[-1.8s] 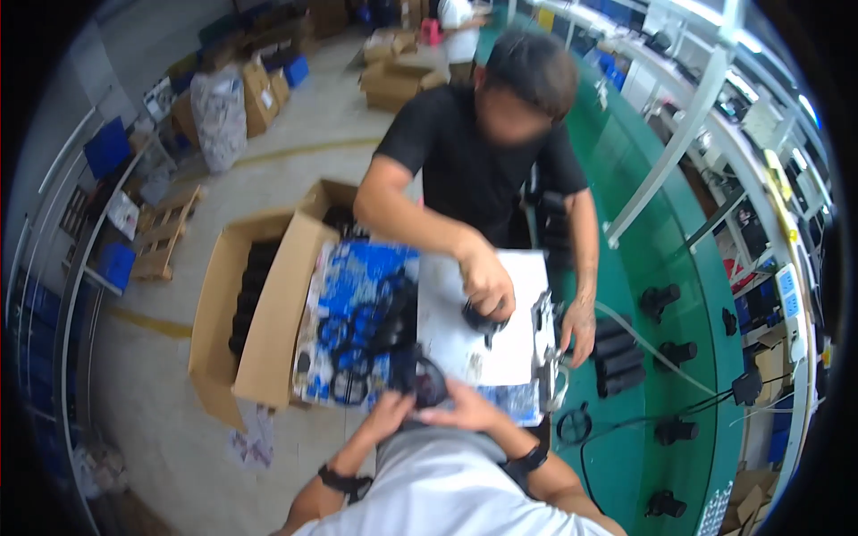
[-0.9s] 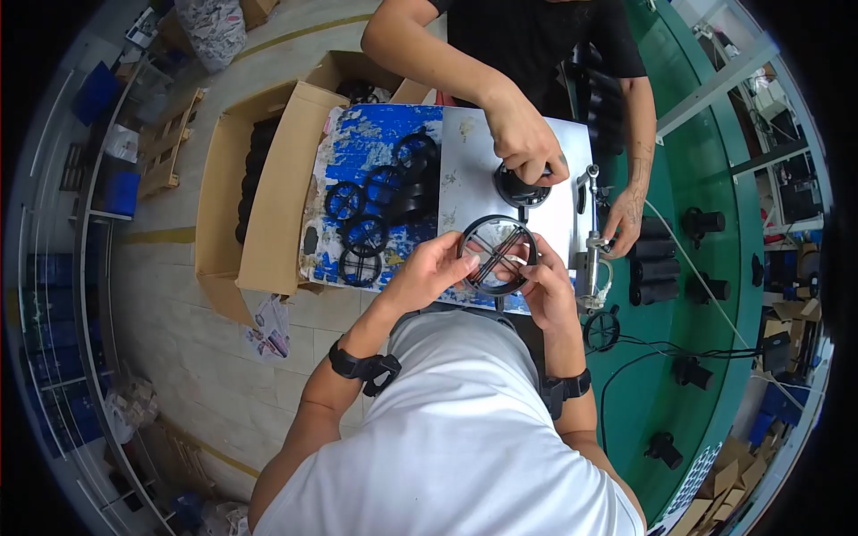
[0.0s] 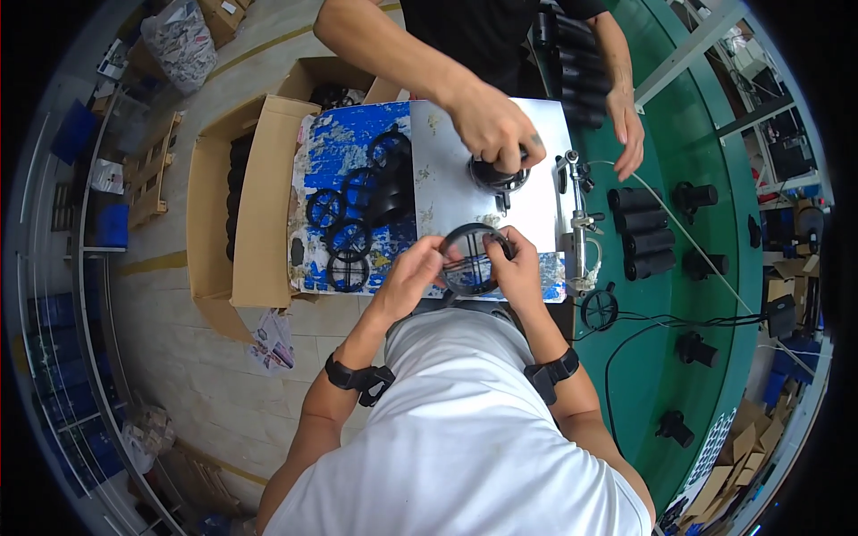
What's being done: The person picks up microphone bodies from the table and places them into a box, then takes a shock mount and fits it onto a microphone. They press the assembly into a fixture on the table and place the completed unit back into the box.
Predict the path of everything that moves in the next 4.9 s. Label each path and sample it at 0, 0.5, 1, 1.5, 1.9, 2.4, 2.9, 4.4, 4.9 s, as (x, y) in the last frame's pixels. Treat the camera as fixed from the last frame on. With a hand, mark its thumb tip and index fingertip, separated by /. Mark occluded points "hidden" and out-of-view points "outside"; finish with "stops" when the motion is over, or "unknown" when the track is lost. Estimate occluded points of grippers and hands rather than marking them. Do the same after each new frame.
black ring shock mount: (473, 259) (485, 223) (498, 173) (495, 169) (500, 167) (498, 165) (490, 166) (496, 169) (496, 169)
black perforated microphone body: (650, 265) (650, 265) (650, 265) (650, 265) (650, 265) (650, 265) (650, 265) (649, 257) (550, 213)
left hand: (437, 250)/(454, 250) (464, 210)/(463, 215) (489, 175)/(482, 152) (481, 151)/(486, 122) (505, 193)/(476, 138) (504, 192)/(476, 138) (482, 201)/(494, 181) (484, 214)/(495, 201) (559, 171)/(568, 154)
right hand: (487, 236)/(488, 250) (487, 230)/(492, 219) (507, 179)/(519, 157) (511, 171)/(524, 148) (522, 179)/(525, 166) (589, 216)/(588, 218) (500, 162)/(504, 158) (648, 276)/(635, 268) (583, 250)/(531, 223)

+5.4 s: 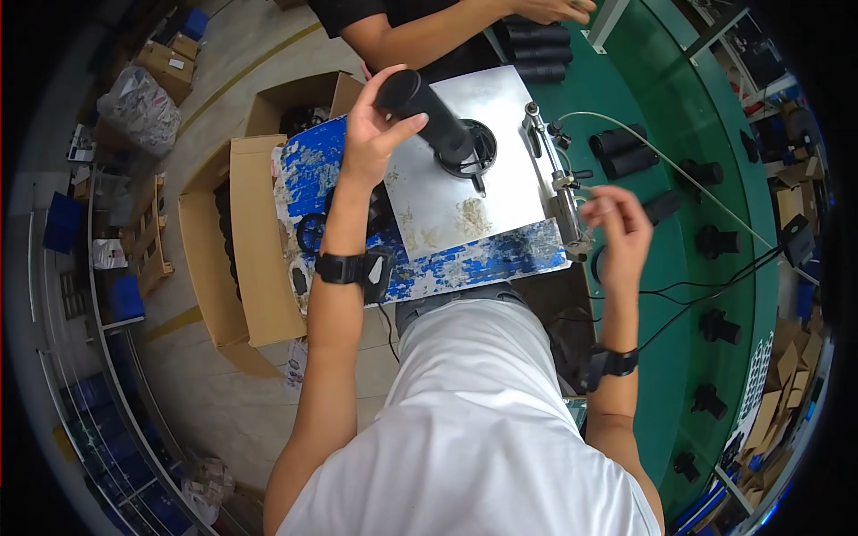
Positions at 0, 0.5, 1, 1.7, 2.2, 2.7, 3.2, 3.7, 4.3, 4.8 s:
black perforated microphone body: (426, 117) (475, 137) (471, 138) (470, 136) (470, 136) (460, 133) (452, 136) (444, 139) (453, 140) (458, 139)
left hand: (423, 118)/(403, 70) (470, 148)/(497, 107) (481, 158)/(495, 123) (363, 188)/(351, 173) (370, 226)/(370, 218) (493, 141)/(474, 115) (484, 142)/(473, 122) (483, 140)/(466, 126) (483, 161)/(462, 109) (483, 157)/(469, 114)
right hand: (603, 201)/(595, 191) (591, 170)/(594, 161) (587, 170)/(575, 167) (602, 185)/(587, 183) (595, 190)/(581, 189) (589, 189)/(574, 184) (589, 200)/(577, 193) (585, 204)/(576, 195) (586, 191)/(580, 181) (596, 174)/(583, 164)

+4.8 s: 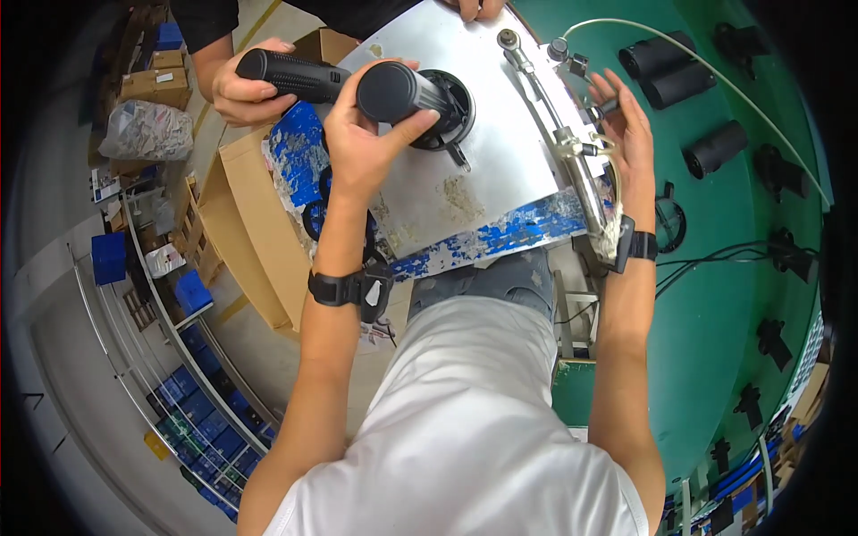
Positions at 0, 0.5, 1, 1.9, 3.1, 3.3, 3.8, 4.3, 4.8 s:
black ring shock mount: (437, 111) (191, 400) (491, 393) (467, 362) (419, 230) (402, 250) (405, 247) (460, 310) (470, 334)
black perforated microphone body: (402, 98) hidden (413, 427) (473, 391) (92, 332) (103, 316) (105, 278) (142, 338) (167, 328)
right hand: (629, 94)/(610, 79) (734, 215)/(722, 186) (700, 387)/(737, 315) (665, 387)/(687, 300) (776, 417)/(663, 422) (751, 464)/(644, 443) (690, 502)/(636, 461) (663, 527)/(631, 481) outside/(604, 492)

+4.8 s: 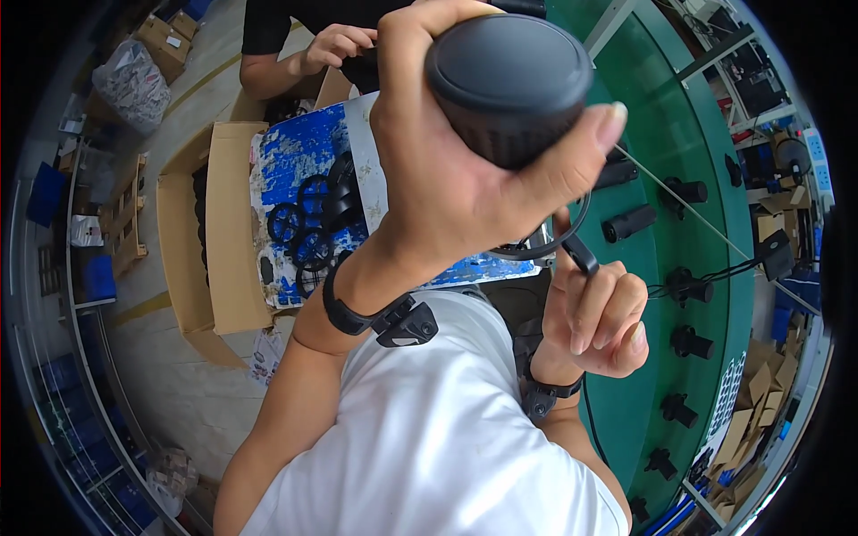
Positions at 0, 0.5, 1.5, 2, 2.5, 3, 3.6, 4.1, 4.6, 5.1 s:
black ring shock mount: (536, 209) (523, 183) (532, 209) (514, 178) (514, 183) (513, 180) (505, 189) (517, 189) (706, 152) (648, 170)
black perforated microphone body: (513, 114) (509, 89) (619, 144) (607, 143) (609, 148) (603, 163) (610, 201) (611, 221) (732, 168) (664, 175)
left hand: (587, 97)/(502, 12) (614, 84)/outside (593, 43)/outside (480, 205)/(472, 105) (492, 192)/(480, 113) (509, 250)/(486, 104) (487, 254)/(470, 137) (509, 231)/(490, 166) (389, 250)/(395, 222) (338, 304)/(335, 284)
right hand: (638, 338)/(604, 338) (648, 298)/(611, 309) (581, 198)/(606, 124) (573, 215)/(602, 135) (553, 231)/(606, 136) (573, 215)/(594, 123) (639, 257)/(633, 134) (621, 302)/(661, 167) (728, 154)/(740, 166) (657, 162)/(685, 171)

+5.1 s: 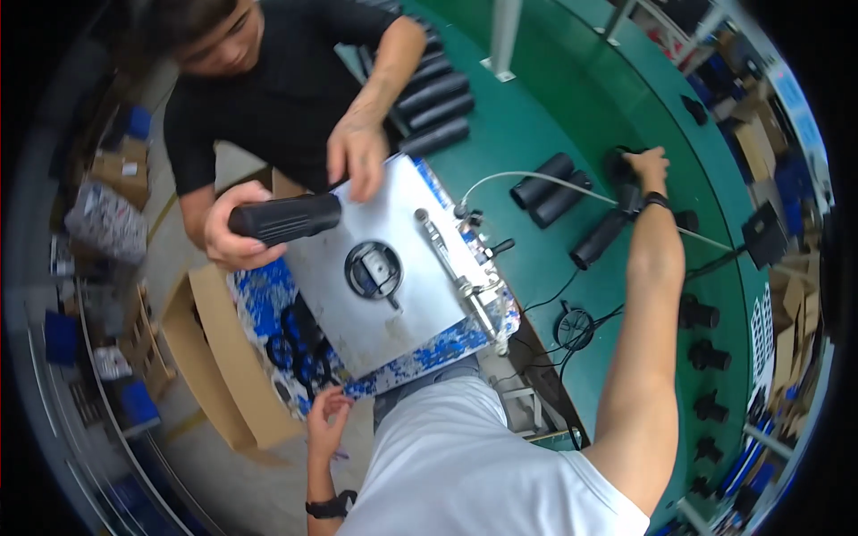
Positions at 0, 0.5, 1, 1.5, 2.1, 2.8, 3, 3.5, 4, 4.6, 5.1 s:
black ring shock mount: hidden (334, 379) (344, 374) (307, 406) (383, 351) (377, 351) (374, 354) (387, 357) (398, 291) (399, 243) (395, 246)
left hand: (346, 408)/(339, 391) (319, 370)/(312, 370) (335, 386)/(321, 380) (287, 405)/(275, 395) (365, 349)/(370, 341) (369, 360)/(366, 343) (364, 364)/(362, 345) (384, 361)/(380, 348) (387, 296)/(376, 272) (399, 255)/(370, 220) (412, 275)/(366, 249)
right hand: (627, 155)/(660, 151) (649, 208)/(634, 178) (502, 410)/(488, 396) (306, 418)/(300, 376) (381, 355)/(384, 343) (378, 357)/(379, 340) (374, 359)/(377, 342) (393, 360)/(395, 349) (401, 301)/(396, 268) (420, 233)/(407, 214) (397, 231)/(383, 214)

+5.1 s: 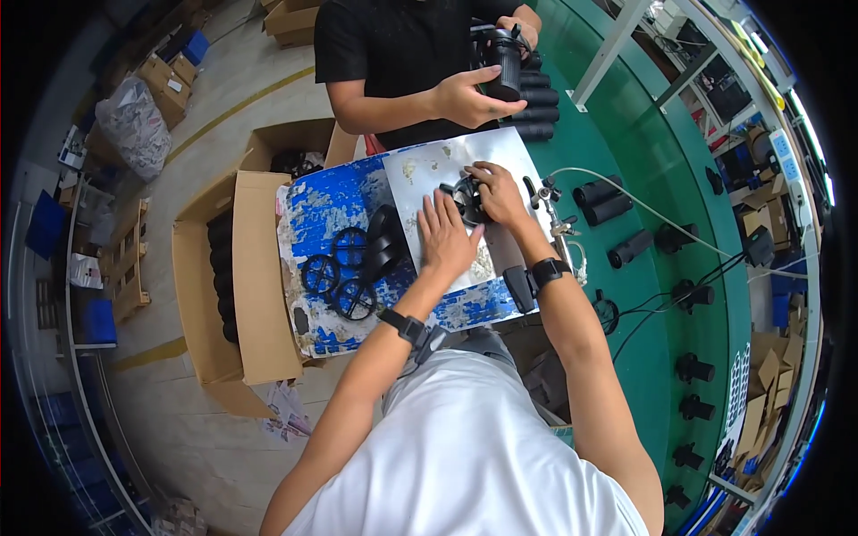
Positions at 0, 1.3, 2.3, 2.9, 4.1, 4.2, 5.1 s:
black ring shock mount: (320, 275) (320, 275) (320, 275) (320, 275) (327, 269) (320, 286) (441, 322)
left hand: (480, 229)/(445, 195) (497, 265)/(487, 230) (484, 232)/(455, 181) (475, 227)/(477, 217) (315, 281)/(316, 291) (310, 293)/(316, 301) (423, 316)/(436, 318)
right hand: (477, 187)/(467, 170) (453, 216)/(426, 191) (580, 221)/(578, 219) (484, 184)/(488, 185) (471, 332)/(471, 331) (462, 338)/(460, 333) (436, 312)/(440, 298)

